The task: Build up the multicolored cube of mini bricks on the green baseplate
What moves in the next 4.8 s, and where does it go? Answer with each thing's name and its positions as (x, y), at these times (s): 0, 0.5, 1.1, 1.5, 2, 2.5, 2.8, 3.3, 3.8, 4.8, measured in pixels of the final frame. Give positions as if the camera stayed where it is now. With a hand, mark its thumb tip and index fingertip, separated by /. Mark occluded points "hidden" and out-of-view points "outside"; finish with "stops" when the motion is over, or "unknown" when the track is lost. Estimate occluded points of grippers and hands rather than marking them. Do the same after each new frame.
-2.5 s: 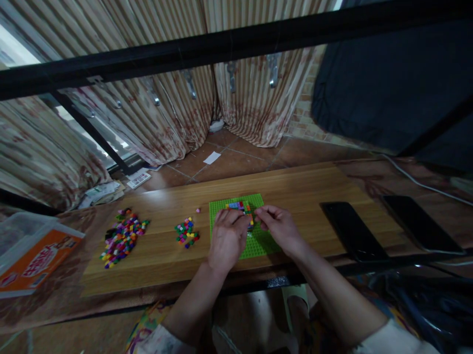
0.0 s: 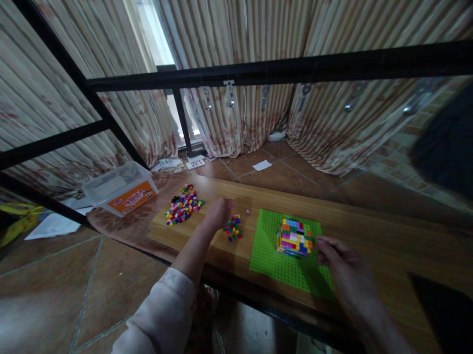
light pink mini brick: (248, 211) (262, 219) (289, 233) (297, 236) hidden hidden hidden hidden hidden hidden
left hand: (228, 208)/(235, 206) (246, 212)/(249, 215) (292, 234)/(295, 234) (298, 239)/(304, 241) (303, 243)/(306, 245) (303, 241)/(307, 240) (298, 240)/(305, 233) (299, 241)/(306, 232) (295, 238)/(302, 229) (236, 221)/(240, 219)
right hand: (318, 240)/(315, 240) (318, 240)/(314, 239) (320, 238)/(315, 238) (316, 241)/(310, 238) (322, 240)/(314, 237) (318, 241)/(311, 239) (308, 239)/(310, 235) (305, 237)/(309, 231) (311, 235)/(311, 233) (313, 237)/(311, 235)

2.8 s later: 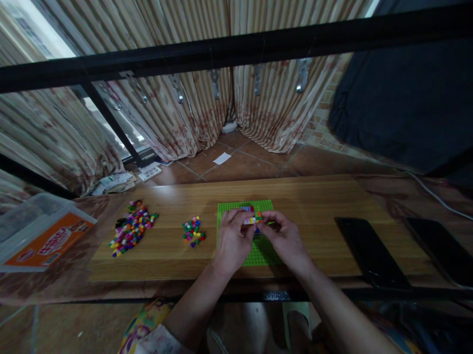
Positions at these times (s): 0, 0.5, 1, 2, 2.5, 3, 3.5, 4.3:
magenta mini brick: hidden hidden hidden hidden hidden hidden (228, 219) (250, 228)
left hand: (252, 225)/(255, 217) (252, 226)/(256, 217) (248, 225)/(251, 215) (197, 226)/(201, 222) (198, 227)/(205, 226) (201, 222)/(205, 223) (230, 221)/(231, 220) (252, 225)/(253, 236)
right hand: (258, 222)/(260, 217) (255, 221)/(260, 214) (259, 218)/(261, 215) (262, 219)/(263, 217) (263, 219)/(264, 217) (262, 218)/(262, 217) (265, 214)/(265, 215) (252, 234)/(247, 228)

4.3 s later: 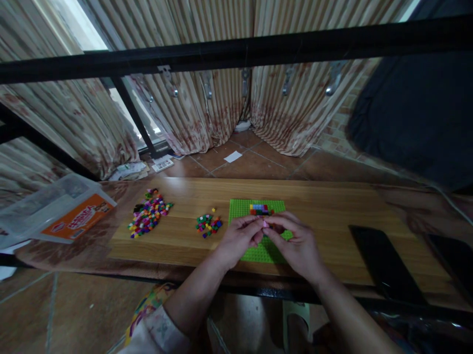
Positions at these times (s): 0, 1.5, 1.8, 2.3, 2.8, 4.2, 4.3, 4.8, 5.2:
left hand: (268, 221)/(267, 231) (260, 229)/(269, 227) (261, 230)/(269, 227) (261, 231)/(269, 229) (218, 212)/(223, 217) (255, 230)/(260, 226) (255, 228)/(258, 225) (260, 228)/(255, 229) (258, 225)/(254, 229)
right hand: (266, 230)/(262, 224) (268, 223)/(269, 220) (267, 220)/(273, 216) (265, 220)/(270, 215) (278, 216)/(278, 213) (275, 216)/(275, 215) stops

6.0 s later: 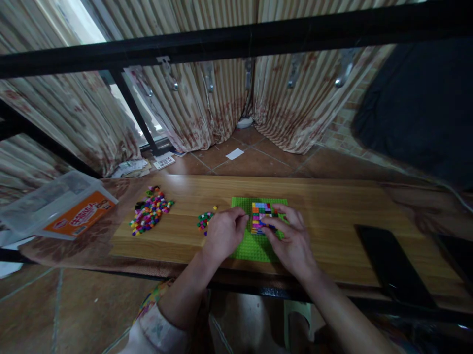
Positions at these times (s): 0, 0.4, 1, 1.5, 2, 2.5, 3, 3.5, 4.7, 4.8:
blue mini brick: (263, 226) (261, 227) (225, 252) (223, 237) stops
pale pink mini brick: hidden hidden hidden hidden hidden hidden (226, 216) (251, 226) (262, 222) (263, 221)
left hand: (245, 217)/(246, 223) (243, 218)/(244, 223) (195, 219)/(201, 218) (206, 217)/(210, 220) (200, 219)/(207, 222) (206, 220)/(212, 221) (227, 218)/(228, 219) (253, 227)/(254, 231) (262, 224)/(265, 224) (263, 223)/(267, 224)
right hand: (265, 226)/(260, 222) (264, 225)/(262, 223) (227, 253)/(224, 257) (224, 240)/(221, 240) (226, 243)/(220, 243) (227, 244)/(220, 247) (243, 229)/(239, 222) (261, 218)/(259, 220) (287, 207)/(285, 208) (286, 207)/(284, 208)

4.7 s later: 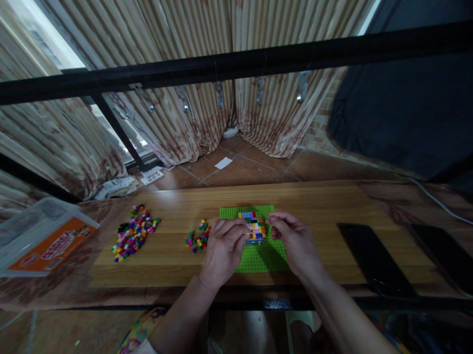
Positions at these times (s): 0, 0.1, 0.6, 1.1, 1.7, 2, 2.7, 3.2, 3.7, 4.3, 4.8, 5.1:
blue mini brick: (212, 251) (212, 251) (212, 251) (212, 251) (212, 251) (212, 251) (212, 251) (208, 247) (201, 249) hidden hidden hidden
white mini brick: hidden hidden hidden hidden hidden hidden hidden hidden hidden (233, 237) (246, 231) (247, 231)
left hand: (249, 235)/(252, 235) (250, 234)/(254, 234) (249, 232)/(253, 230) (248, 233)/(250, 221) (249, 234)/(250, 220) (241, 233)/(241, 217) (160, 229)/(161, 228) (112, 262)/(120, 252) (125, 249)/(130, 247) (233, 239)/(241, 239) (245, 234)/(249, 233) (246, 235)/(252, 230)
right hand: (270, 216)/(269, 216) (269, 216)/(269, 216) (265, 220)/(264, 220) (261, 239)/(246, 234) (260, 240)/(249, 235) (261, 229)/(262, 222) (226, 272)/(223, 278) (210, 252)/(213, 248) (205, 255)/(207, 248) (270, 210)/(272, 209) (266, 214)/(265, 214) (264, 216)/(261, 216)

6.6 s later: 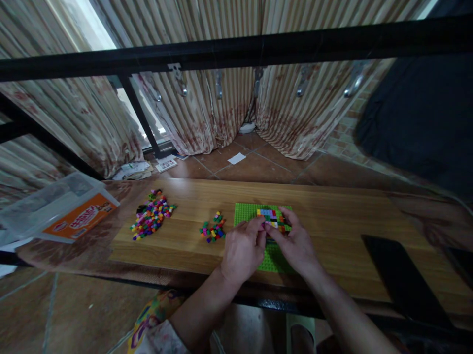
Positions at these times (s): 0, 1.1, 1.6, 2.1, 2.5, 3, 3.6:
left hand: (262, 232)/(266, 222) (202, 234)/(211, 230) (210, 219)/(213, 221) (212, 218)/(216, 222) (191, 228)/(200, 228) (199, 237)/(209, 234) (201, 237)/(207, 235)
right hand: (267, 223)/(277, 208) (292, 210)/(293, 209) (289, 211)/(291, 209) (292, 211)/(293, 210) (291, 215)/(293, 211) (288, 216)/(290, 213) (286, 217)/(287, 215)

